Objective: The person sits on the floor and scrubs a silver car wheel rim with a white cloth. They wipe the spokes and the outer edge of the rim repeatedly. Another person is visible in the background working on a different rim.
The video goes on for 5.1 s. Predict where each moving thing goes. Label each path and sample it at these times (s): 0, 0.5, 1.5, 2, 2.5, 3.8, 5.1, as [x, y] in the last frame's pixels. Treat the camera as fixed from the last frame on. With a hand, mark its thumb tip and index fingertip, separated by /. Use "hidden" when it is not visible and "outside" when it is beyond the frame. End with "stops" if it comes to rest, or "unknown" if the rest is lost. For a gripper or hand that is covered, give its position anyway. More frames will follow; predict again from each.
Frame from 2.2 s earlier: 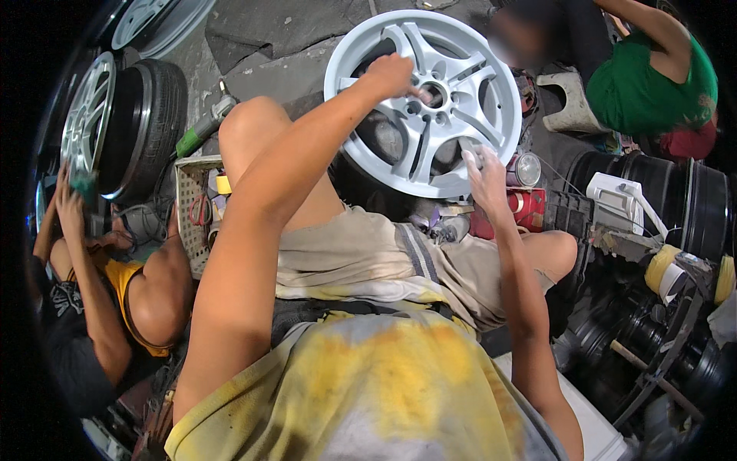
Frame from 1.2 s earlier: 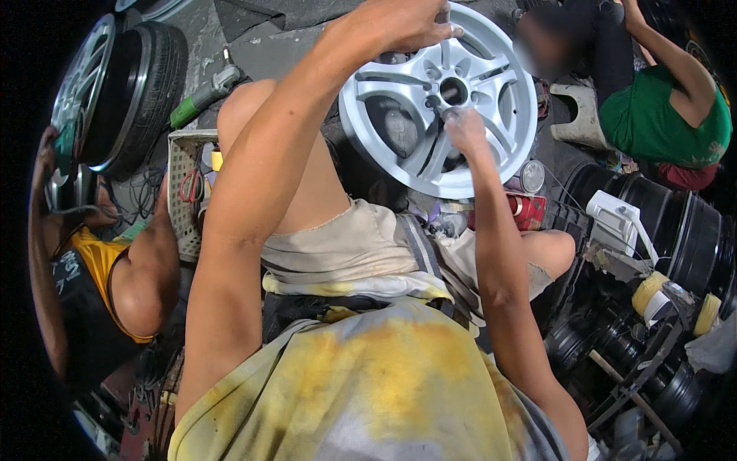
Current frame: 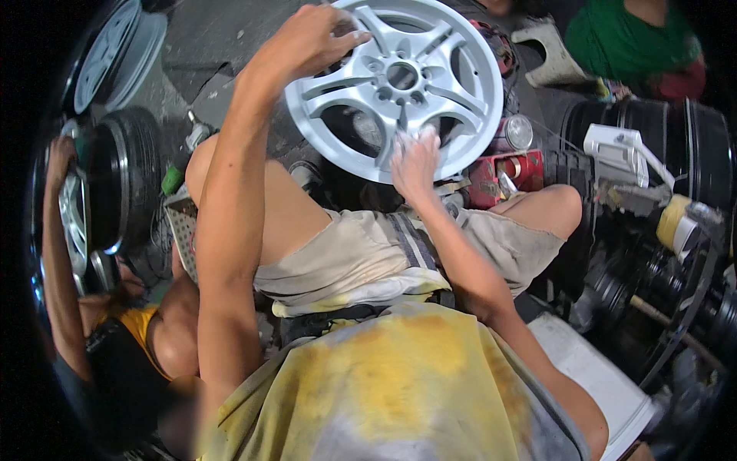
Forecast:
silver car wheel rim: [398, 81] [413, 82] [411, 83] [408, 82] [413, 82] [391, 84] [378, 89]
small grayish-white scrubbing cloth: [408, 138] [397, 109] [396, 146] [394, 136] [398, 113] [413, 143] [416, 134]
left hand: [367, 37]/[349, 30] [361, 40]/[348, 33] [368, 39]/[352, 31] [362, 41]/[346, 34] [369, 44]/[353, 37] [350, 37]/[328, 39] [347, 38]/[325, 39]
right hand: [398, 141]/[400, 138] [390, 114]/[394, 113] [390, 145]/[392, 145] [389, 139]/[391, 136] [394, 120]/[399, 115] [418, 152]/[412, 148] [419, 136]/[414, 129]

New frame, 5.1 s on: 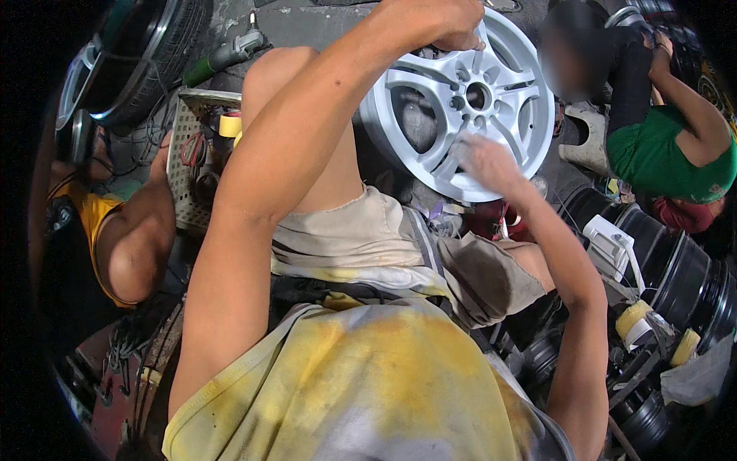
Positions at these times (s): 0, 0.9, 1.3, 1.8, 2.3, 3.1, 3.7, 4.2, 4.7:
silver car wheel rim: [470, 99] [475, 101] [479, 101] [476, 101] [474, 101] [480, 101] [485, 104] stops
small grayish-white scrubbing cloth: [461, 150] [448, 170] [439, 171] [435, 164] [438, 168] [438, 169] [438, 163] [438, 175] [434, 170]
left hand: [475, 42]/[451, 27] [480, 52]/[461, 35] [482, 56]/[461, 39] [479, 56]/[461, 38] [479, 54]/[464, 42] [478, 57]/[461, 37] [478, 60]/[464, 41] [475, 64]/[458, 44] [477, 66]/[463, 48]
right hand: [464, 153]/[460, 144] [443, 170]/[447, 167] [437, 168]/[439, 170] [437, 167]/[438, 169] [434, 171]/[436, 170] [435, 167]/[435, 168] [439, 167]/[438, 170] [430, 175]/[433, 176] [430, 170]/[429, 172]

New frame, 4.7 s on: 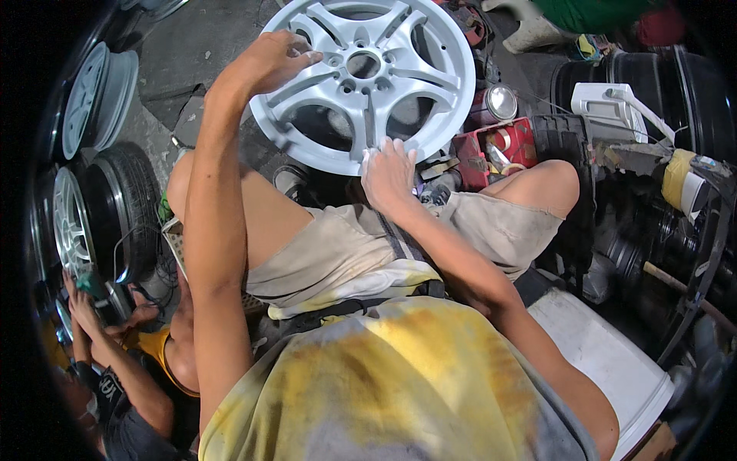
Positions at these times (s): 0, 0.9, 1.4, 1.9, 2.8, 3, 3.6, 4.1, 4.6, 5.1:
silver car wheel rim: [363, 70] [359, 71] [362, 74] [358, 75] [333, 86] [331, 86] [330, 84] [343, 78] stops
small grayish-white scrubbing cloth: [373, 156] [357, 106] [379, 100] [386, 124] [386, 132] [380, 147] [399, 119] [393, 97] [401, 125] [365, 150]
left hand: [315, 52]/[302, 47] [321, 63]/[304, 56] [361, 167]/[359, 162] [362, 173]/[357, 167] [266, 69]/[266, 66] [266, 66]/[267, 64] [264, 60]/[266, 60] [293, 54]/[291, 52] [290, 56]/[287, 54] [296, 54]/[284, 54]
right hand: [368, 159]/[372, 160] [361, 93]/[363, 99] [382, 118]/[387, 111] [393, 132]/[391, 123] [394, 140]/[391, 134] [389, 158]/[387, 155] [402, 132]/[395, 124] [397, 111]/[390, 94] [398, 140]/[393, 131] [379, 159]/[369, 155]

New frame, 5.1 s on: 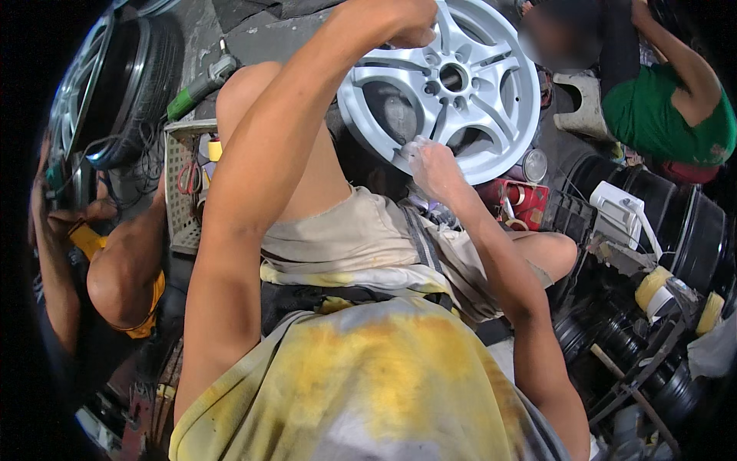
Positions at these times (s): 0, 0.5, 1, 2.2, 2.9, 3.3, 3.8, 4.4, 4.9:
small grayish-white scrubbing cloth: [412, 151] [429, 162] [464, 171] [410, 115] [464, 138] [456, 134] [436, 106] [441, 116] [437, 116]
left hand: [421, 36]/[404, 28] [418, 36]/[402, 29] [405, 42]/[392, 36] [407, 75]/[419, 65] [438, 149]/[429, 106] [432, 151]/[428, 110] [441, 61]/[416, 45] [439, 47]/[417, 32] [443, 52]/[422, 36]
right hand: [422, 165]/[413, 157] [432, 166]/[431, 167] [454, 175]/[455, 177] [415, 113]/[417, 111] [461, 141]/[467, 127] [451, 146]/[457, 126] [437, 111]/[441, 112] [442, 122]/[443, 119] [440, 119]/[443, 122]

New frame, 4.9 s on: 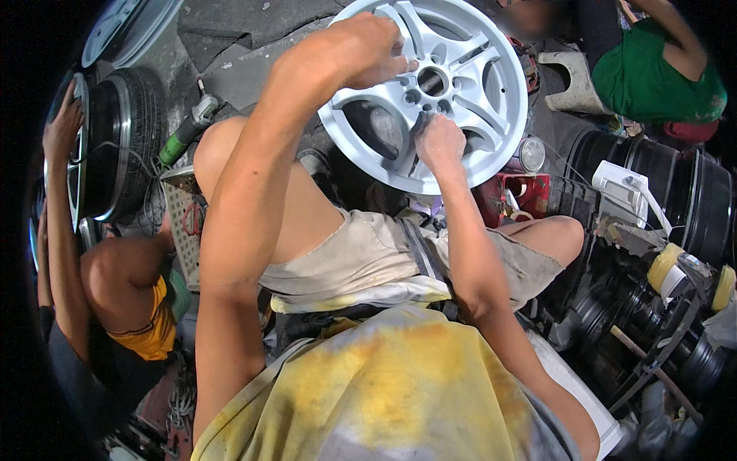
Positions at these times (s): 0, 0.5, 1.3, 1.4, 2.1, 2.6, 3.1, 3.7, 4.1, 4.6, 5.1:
small grayish-white scrubbing cloth: [423, 123] [431, 127] [434, 129] [431, 141] [480, 163] [512, 125] [386, 161] [427, 154] [418, 178] [398, 156] [391, 156]
left hand: [410, 64]/[388, 50] [403, 59]/[382, 49] [403, 61]/[381, 47] [399, 63]/[375, 51] [361, 101]/[342, 71] [383, 131]/[362, 107] [398, 48]/[375, 32] [373, 47]/[350, 36] [377, 51]/[355, 39] [388, 54]/[365, 39] [390, 56]/[368, 43]
right hand: [426, 126]/[430, 127] [427, 131]/[433, 132] [429, 129]/[427, 132] [443, 142]/[438, 138] [486, 151]/[471, 157] [511, 133]/[504, 124] [392, 170]/[390, 166] [413, 166]/[415, 168] [419, 179]/[409, 172] [396, 162]/[392, 157] [393, 166]/[385, 159]

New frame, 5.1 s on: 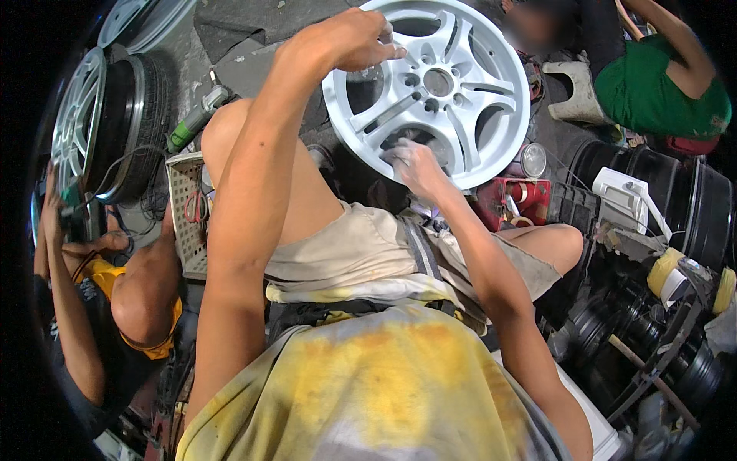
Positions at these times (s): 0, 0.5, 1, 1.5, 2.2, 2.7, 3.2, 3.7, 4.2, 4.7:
small grayish-white scrubbing cloth: [395, 153] [397, 147] [397, 156] [437, 172] [439, 171] [432, 171] [412, 160] [429, 168] [433, 178] [457, 178]
left hand: [399, 53]/[379, 40] [400, 52]/[380, 40] [401, 54]/[379, 42] [393, 51]/[370, 38] [389, 51]/[367, 37] [393, 49]/[367, 41] [399, 53]/[379, 40] [389, 50]/[368, 43] [378, 50]/[359, 43] [379, 52]/[365, 42]
right hand: [396, 163]/[389, 157] [397, 155]/[389, 149] [394, 165]/[388, 156] [433, 178]/[429, 174] [436, 178]/[436, 180] [434, 176]/[430, 176] [424, 167]/[413, 162] [433, 171]/[432, 173] [441, 177]/[442, 176] [460, 175]/[463, 179]

